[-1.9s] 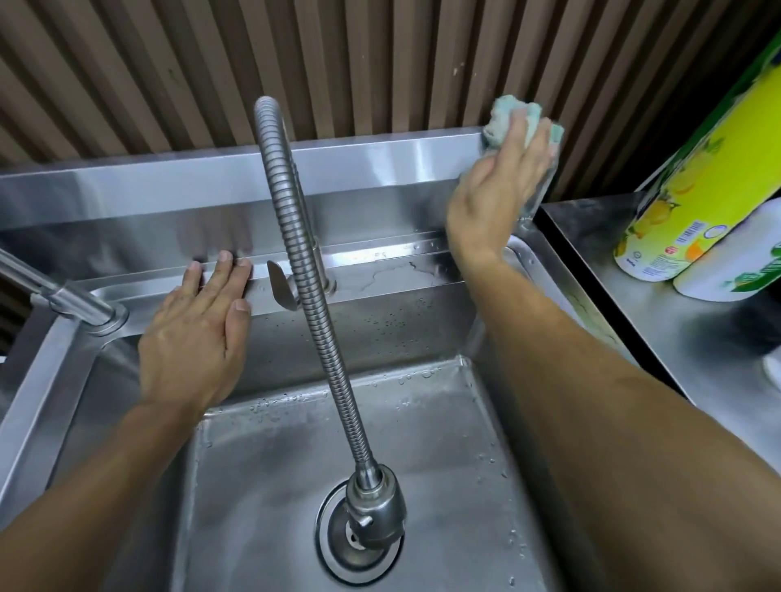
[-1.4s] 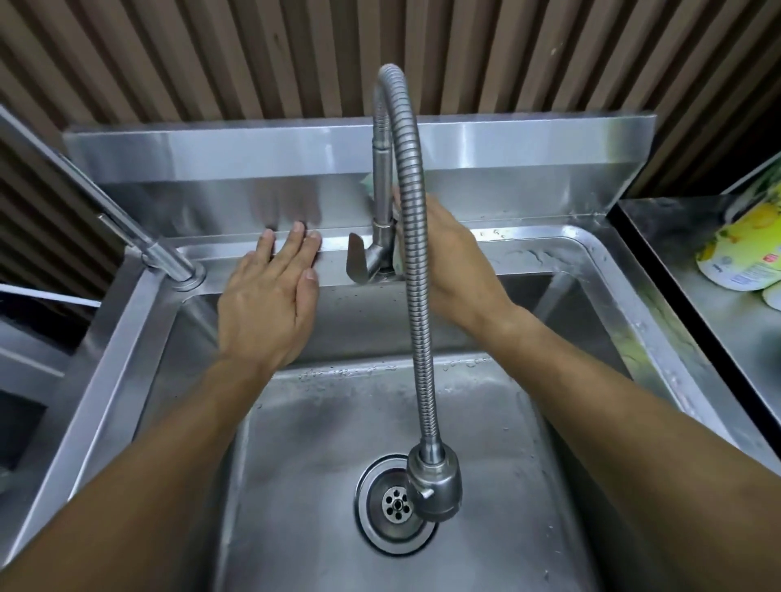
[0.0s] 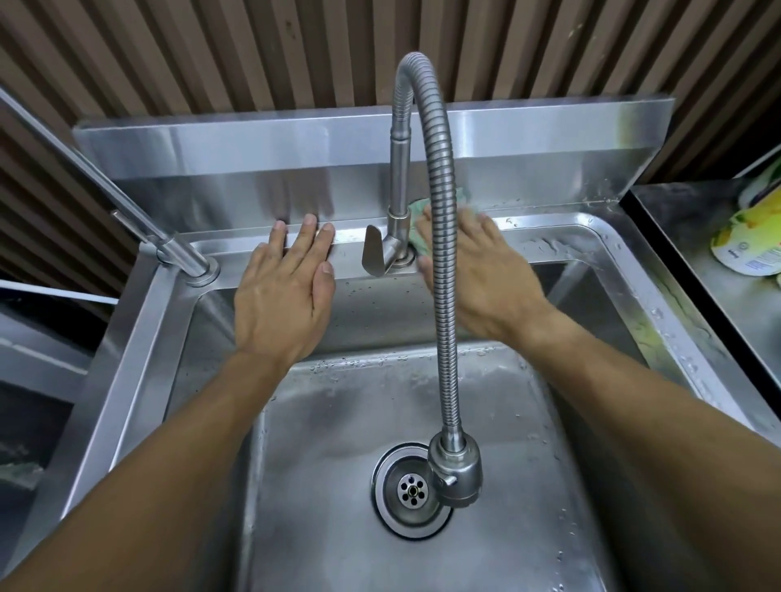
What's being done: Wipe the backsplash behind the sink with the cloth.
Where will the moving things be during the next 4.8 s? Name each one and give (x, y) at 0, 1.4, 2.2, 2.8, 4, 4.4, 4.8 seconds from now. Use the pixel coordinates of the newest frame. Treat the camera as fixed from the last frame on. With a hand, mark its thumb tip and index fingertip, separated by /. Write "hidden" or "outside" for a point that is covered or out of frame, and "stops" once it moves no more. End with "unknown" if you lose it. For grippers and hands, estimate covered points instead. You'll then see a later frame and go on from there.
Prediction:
green cleaning cloth: (434, 217) (465, 218) (484, 218) (514, 215) (590, 211) (605, 235) (604, 213)
left hand: (321, 263)/(320, 226) (321, 263)/(321, 226) (325, 266)/(322, 229) (610, 323)/(620, 283) (505, 251)/(496, 218) (506, 249)/(495, 218) (512, 250)/(500, 215)
right hand: (427, 255)/(425, 214) (435, 257)/(441, 219) (476, 244)/(479, 208) (502, 245)/(513, 202) (561, 227)/(592, 200) (580, 257)/(602, 236) (582, 226)/(625, 201)

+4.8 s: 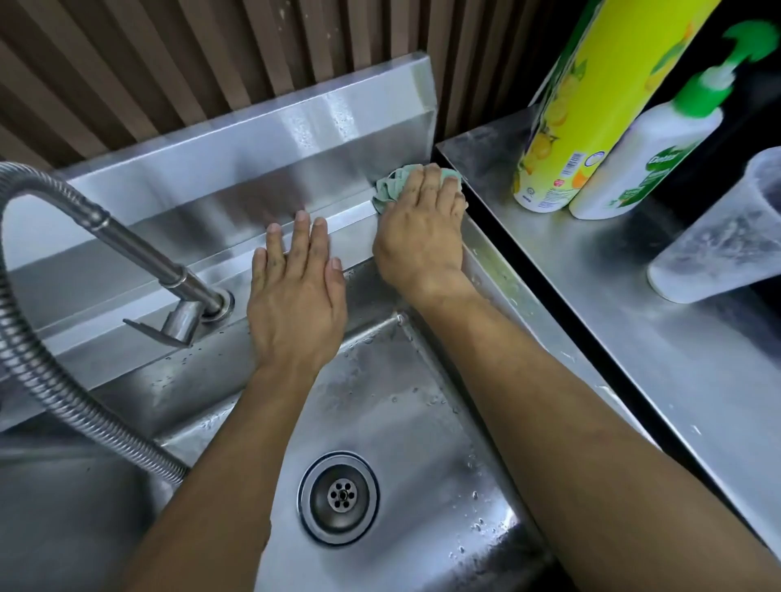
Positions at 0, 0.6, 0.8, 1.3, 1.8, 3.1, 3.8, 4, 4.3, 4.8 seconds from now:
green cleaning cloth: (412, 188) (409, 184) (420, 204) (433, 215) (458, 239) (461, 227) (490, 288) (480, 272) (493, 294) (509, 314)
left hand: (331, 261)/(313, 221) (387, 231)/(385, 197) (387, 231)/(386, 192) (392, 220)/(406, 188) (406, 220)/(427, 184) (415, 221)/(433, 184) (429, 228)/(446, 192) (437, 239)/(458, 206) (444, 242)/(464, 210) (483, 280)/(505, 243)
right hand: (395, 209)/(429, 169) (412, 198)/(423, 184) (427, 230)/(435, 199) (416, 242)/(436, 202) (437, 269)/(469, 230) (435, 240)/(469, 203) (466, 329)/(496, 275) (453, 303)/(481, 257) (481, 326)/(491, 277) (492, 351)/(507, 299)

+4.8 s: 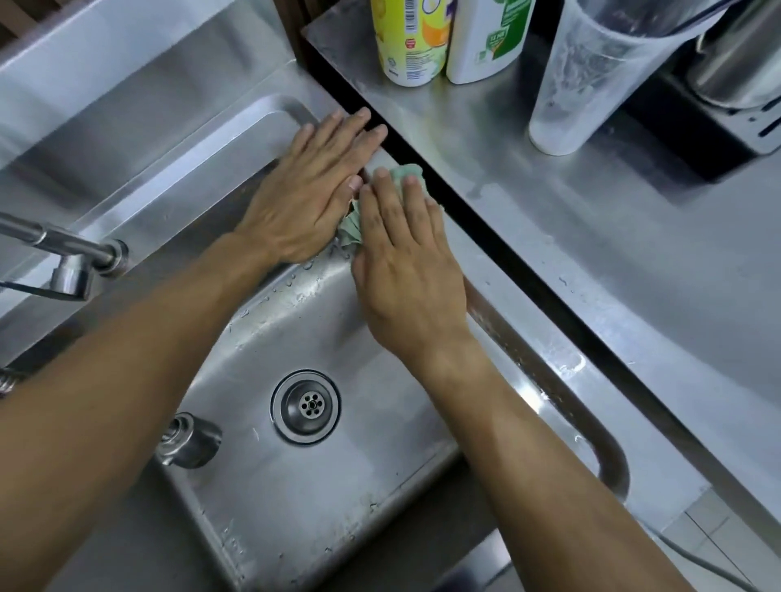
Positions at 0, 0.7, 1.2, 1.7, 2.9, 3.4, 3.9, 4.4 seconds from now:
green cleaning cloth: (381, 203) (426, 257) (425, 246) (445, 284) (513, 360) (525, 373) (528, 371) (568, 483)
left hand: (356, 174)/(377, 129) (359, 176)/(379, 132) (404, 207)/(427, 161) (409, 210)/(423, 161) (465, 272)/(465, 207) (484, 292)/(486, 231) (493, 308)/(506, 246) (529, 349)/(549, 290)
right hand: (366, 243)/(381, 188) (415, 304)/(429, 240) (415, 289)/(425, 222) (450, 328)/(444, 266) (525, 417)/(508, 341) (524, 429)/(517, 342) (528, 414)/(530, 340) (573, 549)/(548, 462)

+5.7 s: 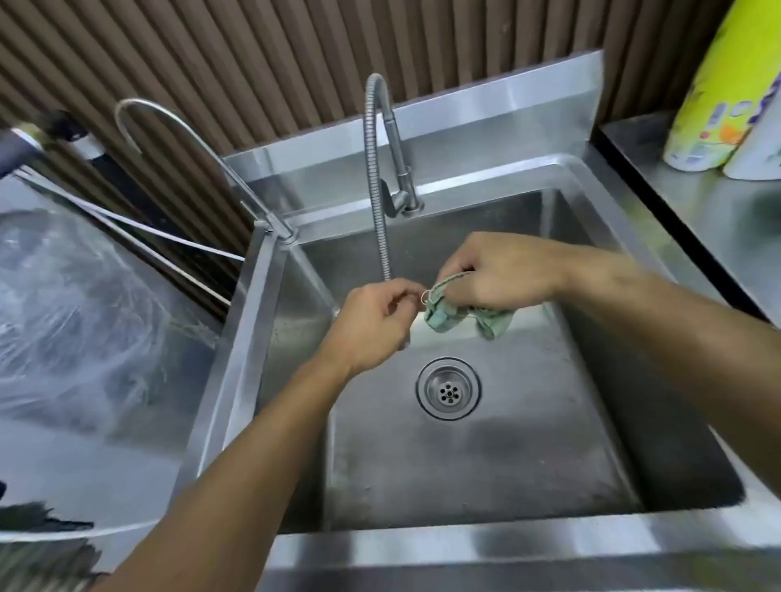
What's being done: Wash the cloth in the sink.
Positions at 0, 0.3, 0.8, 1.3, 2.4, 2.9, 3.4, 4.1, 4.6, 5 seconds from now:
green cleaning cloth: (464, 310) (456, 328) (441, 285) (438, 278) (430, 399) (433, 394) (421, 391) (449, 367) (436, 373) (466, 340)
steel faucet lever handle: (388, 200) (388, 200) (384, 193) (371, 204) stops
left hand: (411, 302)/(432, 303) (344, 302)/(353, 306) (399, 184)/(395, 215) (371, 232)/(383, 246) (421, 343)/(433, 368) (413, 358)/(433, 369) (404, 369)/(415, 371) (422, 385)/(421, 362) (442, 346)/(473, 362) (444, 356)/(460, 333)
right hand: (448, 291)/(456, 312) (441, 316)/(443, 332) (434, 269)/(408, 270) (434, 268)/(408, 254) (423, 343)/(423, 362) (419, 341)/(417, 361) (404, 342)/(406, 363) (467, 358)/(447, 339) (487, 356)/(475, 369) (468, 308)/(456, 330)

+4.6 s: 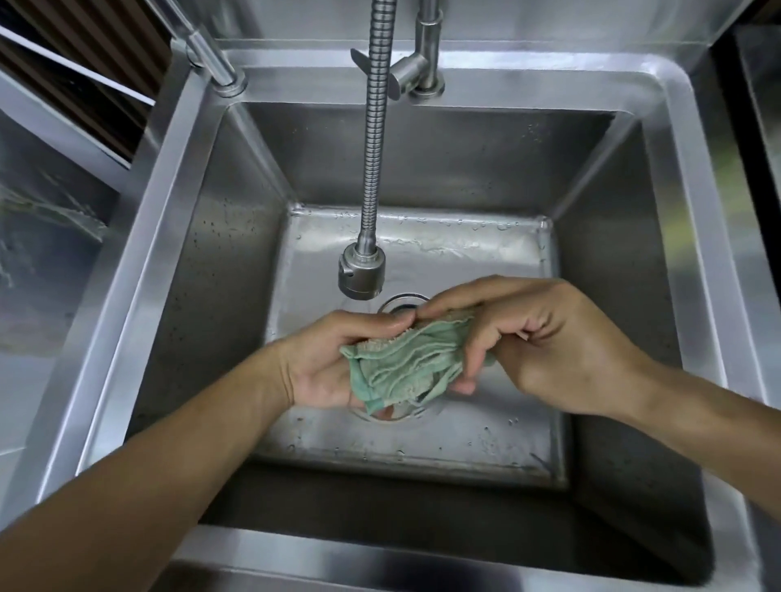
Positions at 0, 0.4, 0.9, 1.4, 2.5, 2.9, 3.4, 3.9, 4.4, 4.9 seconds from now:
green cleaning cloth: (409, 361) (459, 324) (427, 336) (418, 348) (419, 347) (422, 352) (425, 339) (425, 343) (435, 352) (426, 359)
left hand: (425, 329)/(459, 353) (423, 333)/(451, 308) (410, 338)/(398, 341) (453, 383)/(430, 384) (418, 367)/(411, 360) (431, 380)/(421, 378) (366, 342)/(383, 318) (420, 374)/(412, 368) (441, 370)/(412, 385) (429, 381)/(416, 365)
right hand: (481, 354)/(463, 380) (480, 297)/(447, 302) (431, 363)/(435, 357) (429, 331)/(415, 312) (429, 349)/(411, 328) (440, 353)/(416, 333) (412, 405)/(443, 385) (442, 338)/(439, 337) (445, 193)/(436, 183) (372, 78)/(376, 82)

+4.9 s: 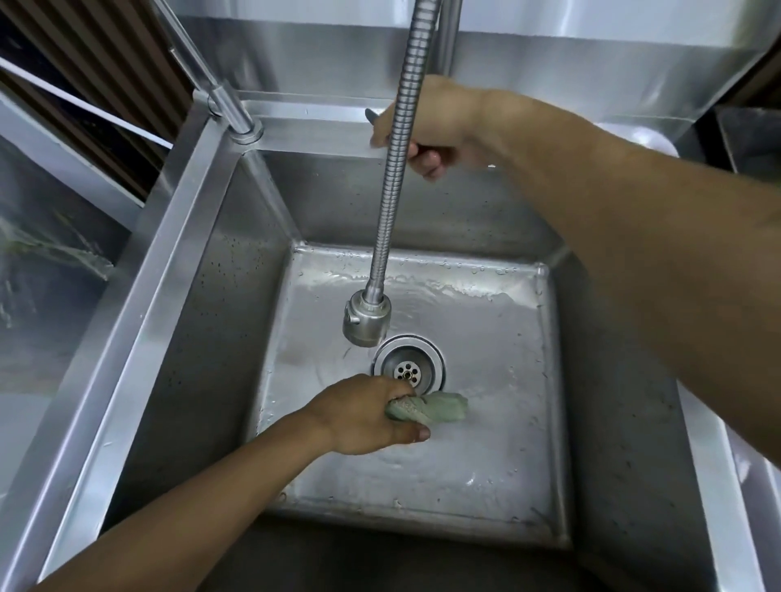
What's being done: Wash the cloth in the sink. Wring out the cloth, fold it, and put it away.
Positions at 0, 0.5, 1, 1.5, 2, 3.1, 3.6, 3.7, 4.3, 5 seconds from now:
green cleaning cloth: (427, 408) (423, 388) (443, 396) (429, 403) (551, 443) hidden hidden hidden hidden hidden
steel faucet lever handle: (379, 122) (408, 132) (416, 128) stops
left hand: (431, 431)/(417, 412) (428, 413)/(414, 400) (431, 407)/(444, 375) (421, 417)/(407, 412) (543, 495)/(525, 427) unknown
right hand: (386, 138)/(391, 144) (412, 159)/(397, 116) (456, 455)/(450, 448) (441, 412)/(435, 403) (558, 517)/(546, 415) unknown

